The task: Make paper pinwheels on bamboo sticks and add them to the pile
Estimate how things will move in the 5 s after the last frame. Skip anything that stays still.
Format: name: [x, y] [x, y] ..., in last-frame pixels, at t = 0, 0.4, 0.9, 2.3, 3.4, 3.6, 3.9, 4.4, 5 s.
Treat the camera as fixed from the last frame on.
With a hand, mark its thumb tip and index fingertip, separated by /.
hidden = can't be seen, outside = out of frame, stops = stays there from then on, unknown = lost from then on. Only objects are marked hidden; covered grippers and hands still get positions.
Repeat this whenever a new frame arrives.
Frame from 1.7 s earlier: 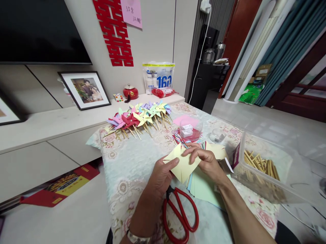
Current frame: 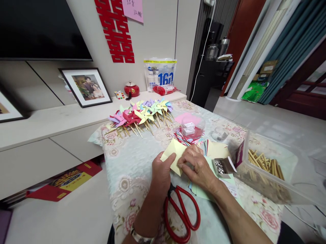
pale yellow pinwheel paper: [175, 155] [174, 154] [174, 152] [180, 153] [184, 165] [185, 165] [184, 161] [183, 157] [176, 155]
left hand: [178, 154]/[174, 151] [176, 153]/[170, 151] [177, 152]/[171, 150] [180, 155]/[177, 153] [184, 165]/[181, 159] [185, 167]/[182, 161] [183, 158]/[181, 154] [187, 159]/[184, 153] [178, 155]/[177, 152]
right hand: [181, 163]/[181, 167] [182, 162]/[177, 165] [180, 162]/[181, 166] [185, 158]/[185, 164] [186, 163]/[183, 144] [185, 168]/[182, 145] [185, 162]/[183, 145] [183, 156]/[183, 148] [186, 156]/[185, 143]

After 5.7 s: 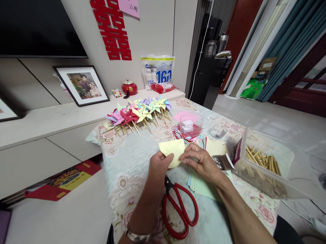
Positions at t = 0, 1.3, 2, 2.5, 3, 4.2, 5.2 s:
pale yellow pinwheel paper: [173, 152] [175, 152] [174, 153] [175, 154] [176, 153] [183, 163] [184, 163]
left hand: [176, 155]/[174, 151] [177, 156]/[177, 155] [179, 156]/[177, 153] [179, 157]/[177, 152] [179, 157]/[178, 154] [185, 168]/[186, 163] [186, 167]/[184, 161]
right hand: [182, 160]/[178, 162] [180, 159]/[180, 162] [182, 158]/[184, 162] [183, 158]/[184, 163] [183, 158]/[185, 163] [185, 164]/[181, 142] [189, 165]/[179, 144]

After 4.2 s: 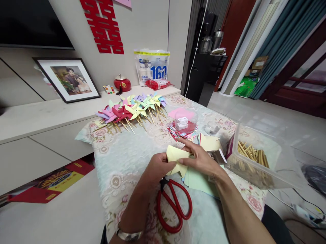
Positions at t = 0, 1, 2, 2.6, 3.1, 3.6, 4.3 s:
pale yellow pinwheel paper: [177, 159] [178, 159] [174, 154] [170, 151] [167, 152] [168, 153] [170, 156]
left hand: [179, 165]/[181, 160] [180, 163]/[178, 157] [176, 154]/[175, 149] unknown
right hand: [179, 160]/[176, 139] [183, 161]/[173, 141] [176, 152]/[177, 134] [178, 150]/[177, 136] [177, 156]/[173, 157] [175, 157]/[177, 161] [177, 157]/[178, 161]

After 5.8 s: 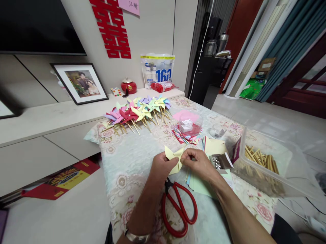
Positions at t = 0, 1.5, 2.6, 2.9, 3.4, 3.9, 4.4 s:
pale yellow pinwheel paper: [176, 157] [183, 167] [179, 153] [177, 154] [177, 155] [173, 155] [172, 154]
left hand: [181, 159]/[179, 157] [185, 172]/[186, 164] [184, 155]/[181, 156] [181, 155]/[180, 153] [181, 156]/[179, 156] [177, 155]/[176, 160] [175, 156]/[175, 155]
right hand: [183, 160]/[183, 163] [188, 169]/[176, 148] [181, 154]/[183, 138] [181, 153]/[182, 140] [182, 153]/[182, 141] [183, 154]/[182, 147] [184, 161]/[179, 159]

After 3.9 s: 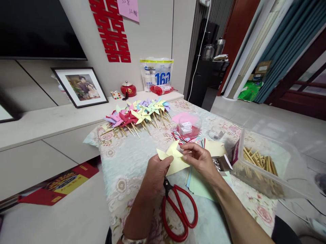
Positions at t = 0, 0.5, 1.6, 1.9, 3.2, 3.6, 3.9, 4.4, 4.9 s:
left hand: [176, 158]/[176, 162] [174, 159]/[175, 158] [179, 160]/[178, 157] [179, 161]/[178, 160] [180, 160]/[178, 158] [178, 158]/[177, 156] stops
right hand: [182, 156]/[182, 149] [184, 163]/[179, 162] [181, 162]/[180, 165] [183, 162]/[181, 165] [194, 150]/[192, 148] [224, 165]/[219, 170] [225, 170]/[218, 170] [217, 165]/[213, 165] [219, 164]/[213, 165]

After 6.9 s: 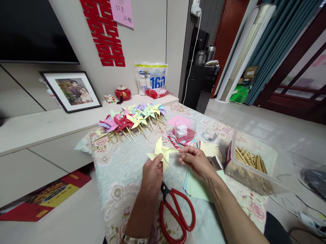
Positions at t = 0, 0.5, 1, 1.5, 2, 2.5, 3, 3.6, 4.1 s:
pale yellow pinwheel paper: [162, 153] [161, 154] [160, 153] [170, 157] [172, 160] stops
small silver thumbtack: [179, 151] [174, 161] [177, 158] [177, 159] [176, 160] hidden hidden hidden hidden
left hand: [164, 154]/[163, 152] [163, 153]/[161, 153] [163, 153]/[160, 154] [172, 156]/[171, 154] [177, 159]/[175, 157] stops
right hand: [180, 156]/[180, 152] [176, 165]/[174, 162] [177, 159]/[178, 160] [181, 158]/[176, 149] [179, 160]/[175, 156] [179, 159]/[178, 162] [179, 159]/[178, 163] stops

